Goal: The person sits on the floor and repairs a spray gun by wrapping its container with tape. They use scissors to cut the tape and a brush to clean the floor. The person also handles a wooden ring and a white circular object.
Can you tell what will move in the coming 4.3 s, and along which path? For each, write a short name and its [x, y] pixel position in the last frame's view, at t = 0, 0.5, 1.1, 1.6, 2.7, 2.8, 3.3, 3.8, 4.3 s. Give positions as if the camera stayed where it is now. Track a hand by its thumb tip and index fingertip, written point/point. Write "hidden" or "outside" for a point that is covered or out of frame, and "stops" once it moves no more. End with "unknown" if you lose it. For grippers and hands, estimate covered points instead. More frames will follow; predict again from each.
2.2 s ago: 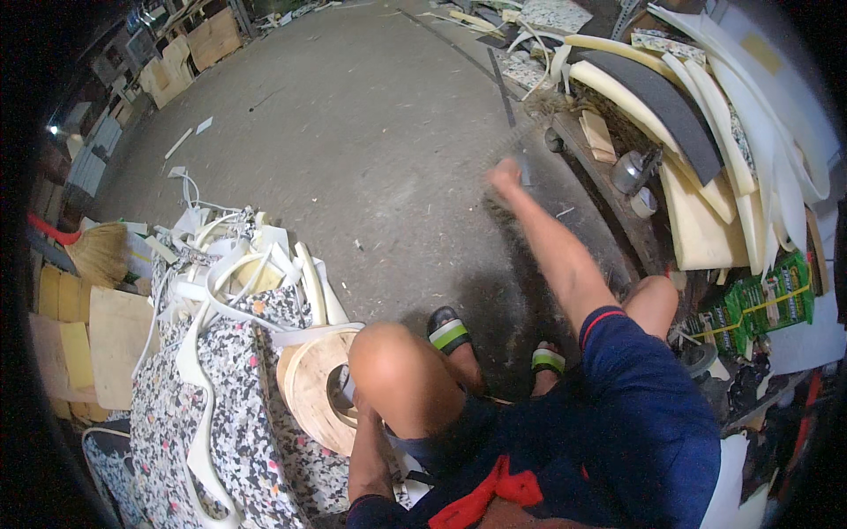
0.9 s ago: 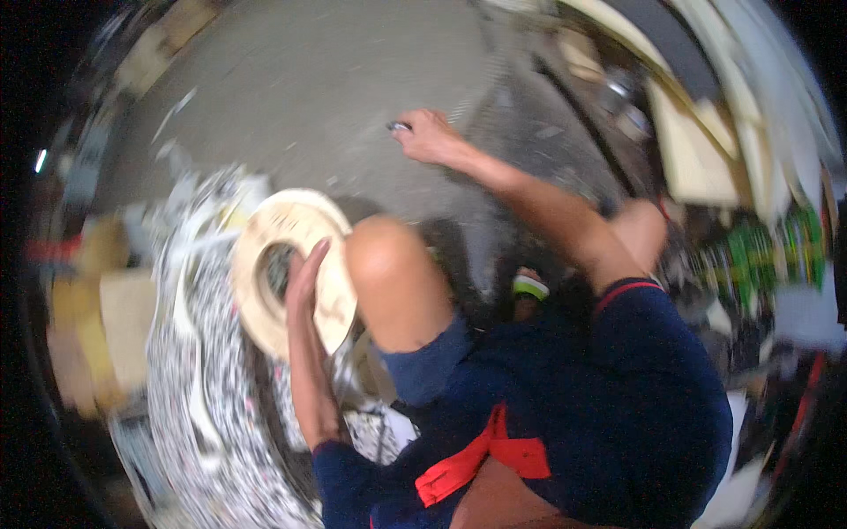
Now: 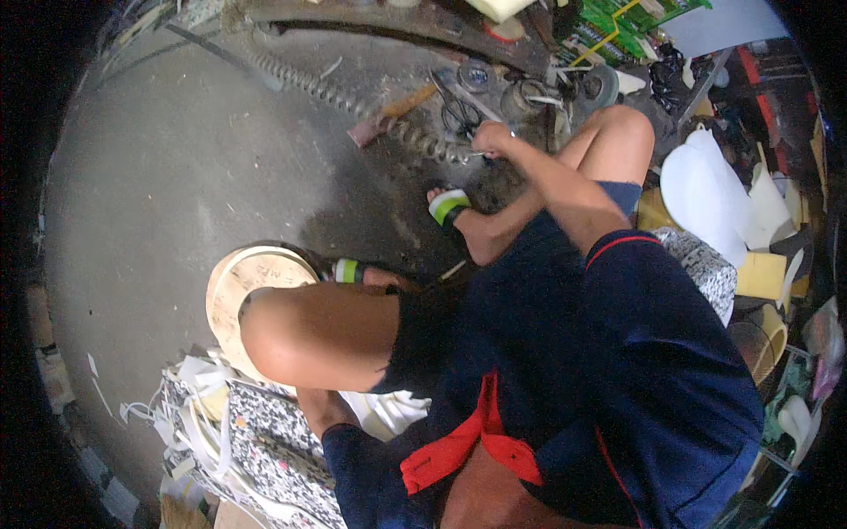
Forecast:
stack of wooden rings: [251, 291] [267, 285] [278, 306] stops
coiled air hose: [355, 106] [379, 164] [300, 153] [384, 114] [329, 79] [329, 65] [322, 61] [343, 125] [312, 94]
small metal hose fitting: hidden hidden hidden hidden hidden hidden hidden [271, 64] [210, 161]
left hand: [288, 320]/[265, 323] [278, 358]/[267, 357] [237, 402]/[233, 390] [214, 204]/[213, 204] [292, 152]/[288, 177] [299, 144]/[299, 162] [299, 126]/[302, 141] [304, 109]/[283, 99] [203, 194]/[226, 183]
right hand: [478, 154]/[480, 155] [474, 220]/[485, 215] [346, 226]/[346, 224] [302, 226]/[302, 205] [273, 134]/[283, 150] [272, 127]/[281, 142] [298, 115]/[283, 137] [278, 47]/[271, 64] [210, 170]/[206, 171]

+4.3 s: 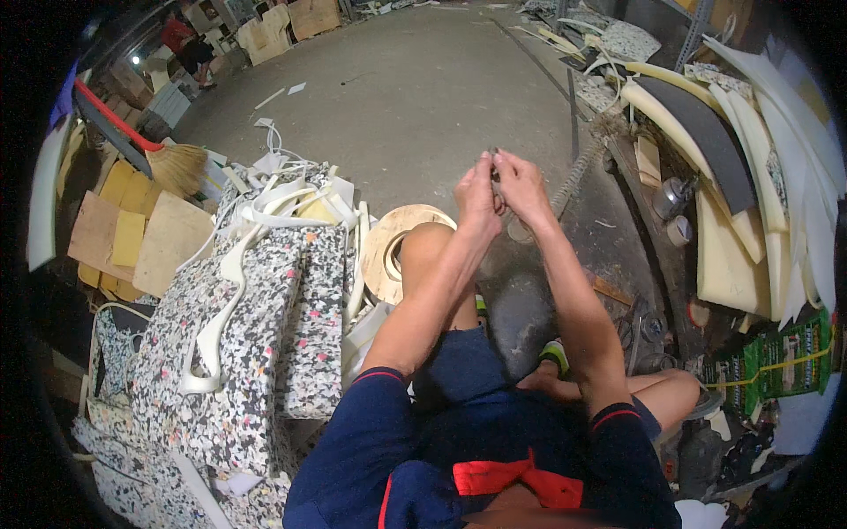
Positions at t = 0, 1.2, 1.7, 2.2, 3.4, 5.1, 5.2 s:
coiled air hose: [566, 188] [499, 193] [520, 178] [537, 207] [555, 236] [599, 233] [602, 234]
small metal hose fitting: [494, 153] [468, 147] [452, 151] hidden hidden hidden hidden
left hand: [487, 153]/[497, 165] [491, 259]/[484, 243] [475, 262]/[464, 249] [481, 289]/[478, 252] [522, 194]/[514, 186] [549, 185]/[537, 170] [556, 186]/[543, 173]
right hand: [501, 151]/[498, 150] [507, 188]/[508, 187] [450, 166]/[451, 159] [509, 188]/[511, 181] [715, 473]/[711, 476] outside outside

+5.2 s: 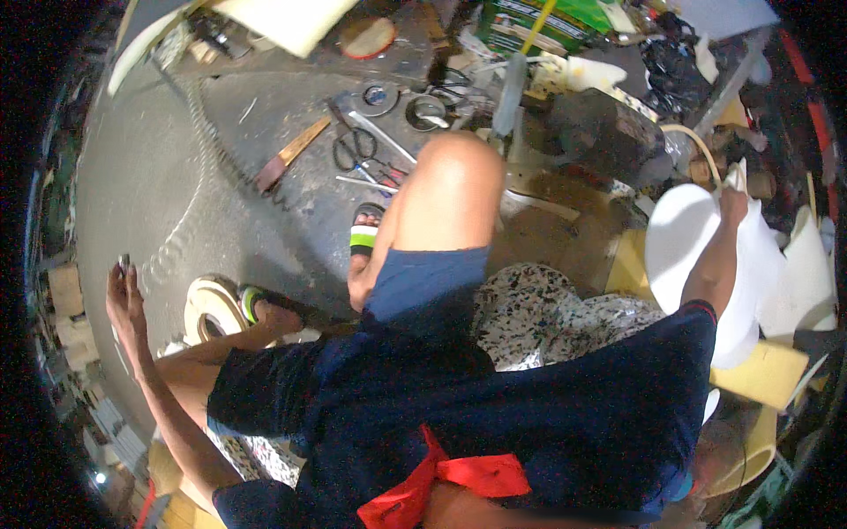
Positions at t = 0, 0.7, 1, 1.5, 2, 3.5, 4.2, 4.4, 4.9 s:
coiled air hose: [203, 172] [187, 183] [196, 178] [187, 180] [164, 167] [174, 303] [160, 303] [161, 277] [222, 176]
metal spray gun with canister: [212, 33] [212, 33] [212, 33] [212, 33] [234, 34] [75, 299] [78, 294] [101, 270] [192, 139]
left hand: [127, 267]/[124, 263] [164, 222]/[164, 207] [221, 212]/[223, 206] [203, 223]/[204, 220] [213, 202]/[219, 202] [134, 283]/[149, 261] [119, 282]/[149, 254] [137, 263]/[175, 247] [253, 185]/[254, 184]
right hand: [724, 183]/[727, 195] [570, 60]/[588, 72] [415, 115]/[430, 111] [241, 81]/[264, 60] [217, 13]/outside unknown

